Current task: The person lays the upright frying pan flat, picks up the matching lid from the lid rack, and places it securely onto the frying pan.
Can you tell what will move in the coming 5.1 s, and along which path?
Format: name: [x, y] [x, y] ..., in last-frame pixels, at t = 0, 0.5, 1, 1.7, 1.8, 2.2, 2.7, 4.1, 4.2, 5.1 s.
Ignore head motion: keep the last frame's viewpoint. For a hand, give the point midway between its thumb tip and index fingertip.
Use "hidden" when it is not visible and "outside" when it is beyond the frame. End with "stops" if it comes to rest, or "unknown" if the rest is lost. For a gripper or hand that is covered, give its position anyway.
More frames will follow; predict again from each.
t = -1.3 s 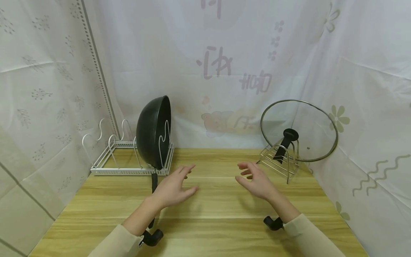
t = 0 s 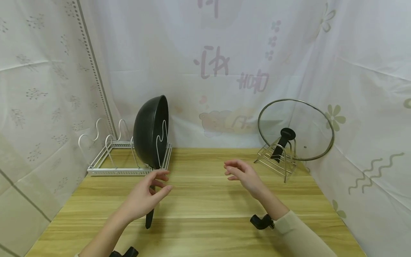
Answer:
left hand: [165, 180] [146, 182] [142, 193] [150, 203] [150, 205] [152, 207] [157, 207] [158, 204] [157, 205] [152, 208]
right hand: [221, 166] [210, 165] [193, 166] [171, 168] [169, 168] [156, 172] [143, 176] [138, 174] stops

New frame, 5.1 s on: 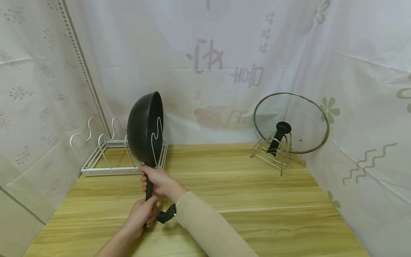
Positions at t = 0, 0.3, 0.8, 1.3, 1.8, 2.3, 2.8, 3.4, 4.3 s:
black frying pan: [146, 131] [146, 131] [146, 131] [146, 130] [146, 128] [146, 128] [146, 125] [145, 123] [143, 120]
left hand: [149, 206] [149, 205] [148, 204] [148, 203] [149, 202] [148, 202] [145, 201] [144, 201] [142, 201]

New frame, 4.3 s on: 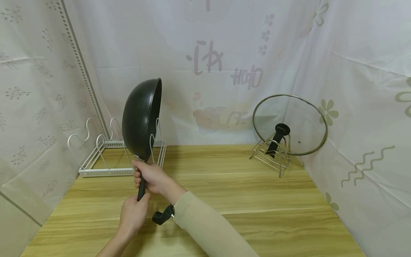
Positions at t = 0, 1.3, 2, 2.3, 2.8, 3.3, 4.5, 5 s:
black frying pan: [141, 121] [138, 113] [137, 109] [137, 108] [136, 104] [134, 99] [141, 95] [145, 95]
right hand: [127, 168] [124, 164] [122, 163] [123, 162] [121, 160] [120, 159] [125, 157] [130, 158]

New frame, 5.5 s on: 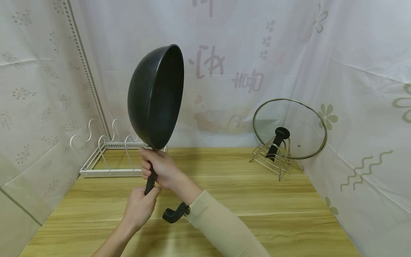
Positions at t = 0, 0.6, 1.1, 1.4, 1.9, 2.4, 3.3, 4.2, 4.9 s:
black frying pan: [156, 99] [162, 100] [167, 101] [171, 103] [178, 106] [185, 110] [194, 115] [201, 121] [202, 125]
left hand: [150, 196] [154, 197] [155, 198] [155, 198] [154, 197] [158, 196] [160, 195] [162, 191] [165, 189]
right hand: [138, 157] [143, 156] [147, 156] [149, 156] [154, 154] [160, 153] [169, 154] [174, 154] [177, 154]

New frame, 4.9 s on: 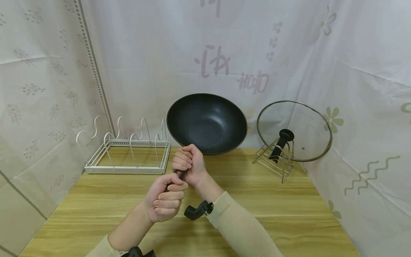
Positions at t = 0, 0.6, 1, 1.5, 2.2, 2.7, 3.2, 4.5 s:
black frying pan: [207, 125] [210, 130] [211, 131] [212, 133] [213, 136] [214, 139] [215, 141] [215, 146]
left hand: [169, 187] [171, 187] [174, 188] [176, 189] [178, 190] [179, 192] [179, 194] [179, 196]
right hand: [181, 153] [184, 155] [186, 157] [188, 157] [189, 159] [190, 161] [191, 164] [191, 168]

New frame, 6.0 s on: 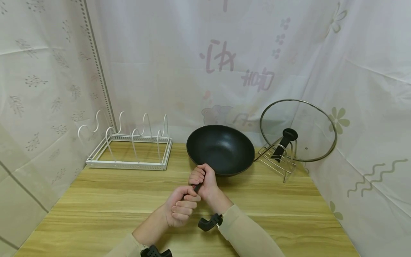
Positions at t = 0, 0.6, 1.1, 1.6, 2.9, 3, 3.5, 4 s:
right hand: [196, 171] [198, 173] [198, 174] [198, 174] [192, 176] [193, 177] [208, 185] [234, 179]

